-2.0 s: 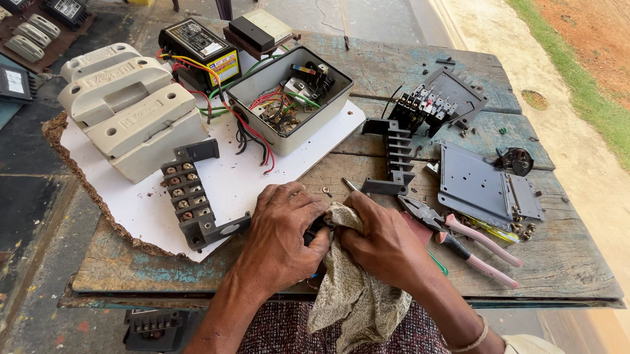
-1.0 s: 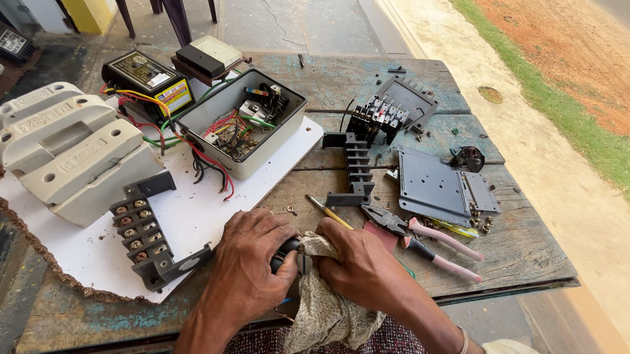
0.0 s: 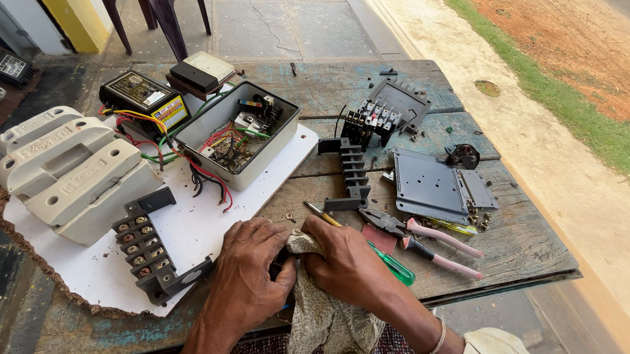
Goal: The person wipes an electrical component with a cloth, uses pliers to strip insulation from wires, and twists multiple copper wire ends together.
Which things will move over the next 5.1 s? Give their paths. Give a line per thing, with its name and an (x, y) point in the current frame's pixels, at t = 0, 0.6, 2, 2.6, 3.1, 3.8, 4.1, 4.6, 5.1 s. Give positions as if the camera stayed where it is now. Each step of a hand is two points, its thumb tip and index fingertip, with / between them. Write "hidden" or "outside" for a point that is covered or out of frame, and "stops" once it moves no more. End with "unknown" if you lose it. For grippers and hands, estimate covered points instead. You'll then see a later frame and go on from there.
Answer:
beige patterned cloth: (327, 315) (329, 315) (329, 314) (339, 325) (344, 322) (342, 323) (372, 299) (391, 323) outside
black coil component with wires and small circuit board: (281, 261) (286, 260) (281, 262) (285, 262) (284, 262) (282, 261) (280, 261) (272, 272) (275, 267)
left hand: (289, 263)/(287, 231) (291, 264)/(288, 239) (289, 267)/(289, 238) (291, 265)/(288, 239) (286, 267)/(288, 241) (285, 267)/(285, 240) (282, 261)/(282, 243) (265, 320)/(275, 275) (280, 300)/(285, 275)
right hand: (306, 258)/(309, 244) (329, 280)/(312, 261) (302, 262)/(306, 252) (319, 276)/(321, 263) (329, 273)/(330, 262) (310, 267)/(316, 254) (364, 256)/(371, 253) (436, 289)/(406, 250) (441, 294)/(423, 271)

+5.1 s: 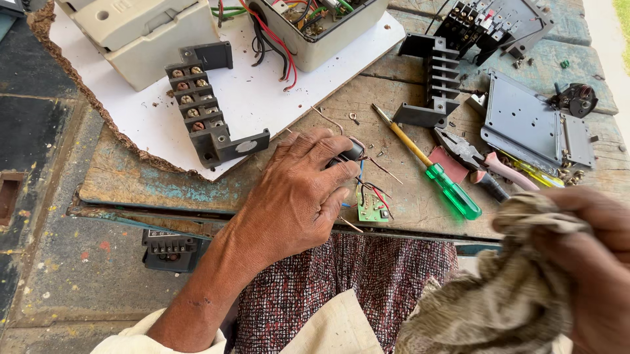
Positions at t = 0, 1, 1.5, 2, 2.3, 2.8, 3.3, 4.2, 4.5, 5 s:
beige patterned cloth: (497, 290) (336, 232) (327, 220) (343, 235) (422, 273) (395, 249) (406, 253) (472, 97) (390, 68) (410, 116)
black coil component with wires and small circuit board: (346, 160) (344, 166) (342, 169) (345, 167) (350, 167) (363, 157) (361, 157) (361, 149) (369, 138) (368, 170)
left hand: (345, 195)/(355, 171) (332, 209)/(354, 187) (322, 203)/(355, 186) (323, 211)/(358, 187) (321, 216)/(355, 184) (349, 188)/(362, 167) (346, 190)/(363, 171) (374, 199)/(389, 188) (401, 208)/(401, 178) (380, 104)/(406, 34)
right hand: (535, 230)/(514, 204) (342, 248)/(342, 216) (335, 237)/(343, 216) (350, 242)/(354, 220) (449, 248)/(451, 214) (383, 195)/(381, 178) (398, 221)/(396, 205) outside (384, 112)/(415, 46) (441, 76)/(442, 52)

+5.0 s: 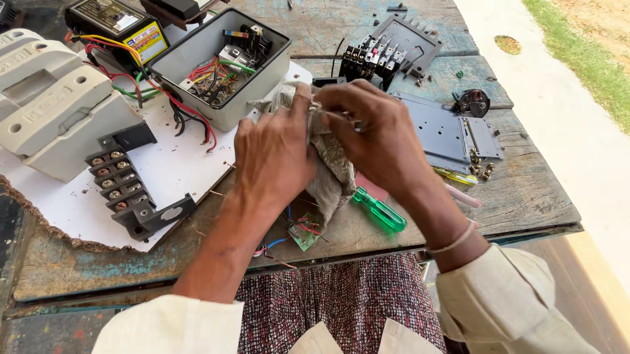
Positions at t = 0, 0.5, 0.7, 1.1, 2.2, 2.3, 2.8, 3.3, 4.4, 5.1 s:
beige patterned cloth: (325, 152) (311, 123) (299, 130) stops
black coil component with wires and small circuit board: (288, 218) (288, 218) (288, 218) (276, 214) (271, 215) (271, 214) (280, 214) (280, 213) (273, 202) (246, 163)
pink-handled pliers: (448, 192) (404, 179) (405, 180) (429, 179) (370, 251) (368, 256) (367, 259) (362, 264) (374, 268) (353, 256)
left hand: (295, 148)/(298, 86) (293, 168)/(282, 103) (278, 180)/(277, 139) (289, 241)/(283, 220) (295, 254)/(284, 254) (293, 255)/(283, 255) (304, 265)/(295, 255) (308, 269)/(296, 264) (274, 222)/(237, 159) (258, 192)/(210, 126)
right hand: (328, 119)/(324, 99) (404, 200)/(404, 163) (408, 204)/(405, 166) (431, 193)/(432, 163) (400, 287)/(386, 266) (408, 291)/(385, 274) (400, 287)/(380, 283) (396, 294)/(370, 294) (401, 308)/(386, 299) (399, 318)/(388, 297)

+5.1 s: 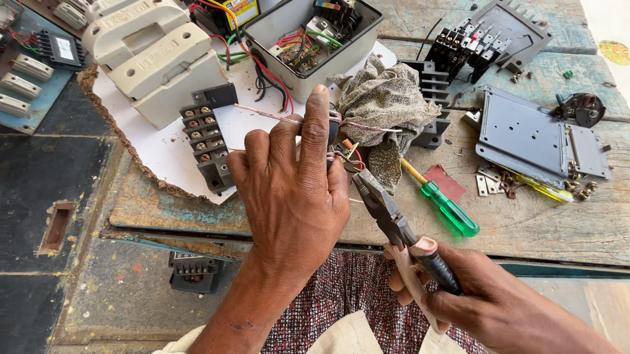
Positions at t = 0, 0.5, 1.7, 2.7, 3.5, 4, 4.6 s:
black coil component with wires and small circuit board: (332, 133) (324, 130) (277, 116) (286, 128) (269, 127) (262, 126) (269, 130)
pink-handled pliers: (411, 246) (395, 243) (420, 230) (368, 229) (366, 228) (371, 236) (376, 236)
left hand: (334, 163)/(314, 90) (334, 159)/(303, 83) (306, 132)/(260, 66) (319, 143)/(273, 73) (311, 136)/(261, 90) (285, 135)/(253, 89) (290, 142)/(265, 93)
right hand: (447, 318)/(438, 295) (398, 287)/(382, 253) (419, 269)/(406, 242) (373, 298)/(344, 233) (369, 294)/(351, 239) (385, 279)/(347, 255) (397, 302)/(350, 263)

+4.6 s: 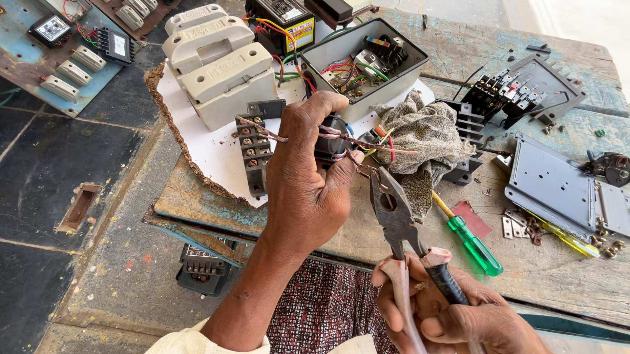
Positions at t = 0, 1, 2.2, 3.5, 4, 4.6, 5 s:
black coil component with wires and small circuit board: (333, 141) (342, 148) (349, 154) (351, 169) (352, 171) (354, 172) (357, 168)
pink-handled pliers: (411, 256) (449, 238) (461, 230) (461, 224) (458, 220) (460, 221) (457, 225)
left hand: (347, 154)/(339, 107) (338, 172)/(347, 116) (341, 178)/(351, 133) (345, 193)/(340, 159) (345, 193)/(340, 166) (343, 198)/(339, 170) (351, 193)/(345, 166)
right hand: (432, 321)/(380, 279) (460, 278)/(469, 207) (465, 256)/(469, 205) (467, 238)/(477, 210) (461, 234)/(478, 190) (468, 237)/(483, 190) (463, 235)/(479, 215)

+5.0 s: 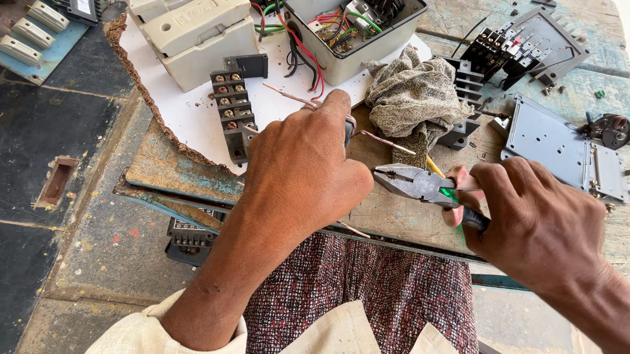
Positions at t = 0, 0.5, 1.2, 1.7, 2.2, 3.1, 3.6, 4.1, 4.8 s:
black coil component with wires and small circuit board: (348, 132) (339, 133) (342, 135) (345, 127) (349, 128) (360, 132) (369, 137) (363, 139) (361, 127)
pink-handled pliers: (454, 194) (476, 179) (456, 198) (457, 198) (456, 203) (460, 206) (459, 208) (452, 224) (466, 218)
left hand: (342, 160)/(335, 130) (325, 159)/(325, 127) (332, 161)/(333, 123) (335, 150)/(336, 115) (343, 153)/(343, 105) (344, 153)/(361, 89) (342, 153)/(373, 84) (341, 153)/(374, 98) (345, 148)/(367, 86)
right hand: (459, 204)/(477, 182) (476, 204)/(496, 145) (461, 214)/(472, 187) (462, 223)/(469, 181) (456, 223)/(471, 199) (455, 227)/(460, 185) (447, 222)/(461, 208) (446, 239)/(457, 240) (458, 235)/(460, 195)

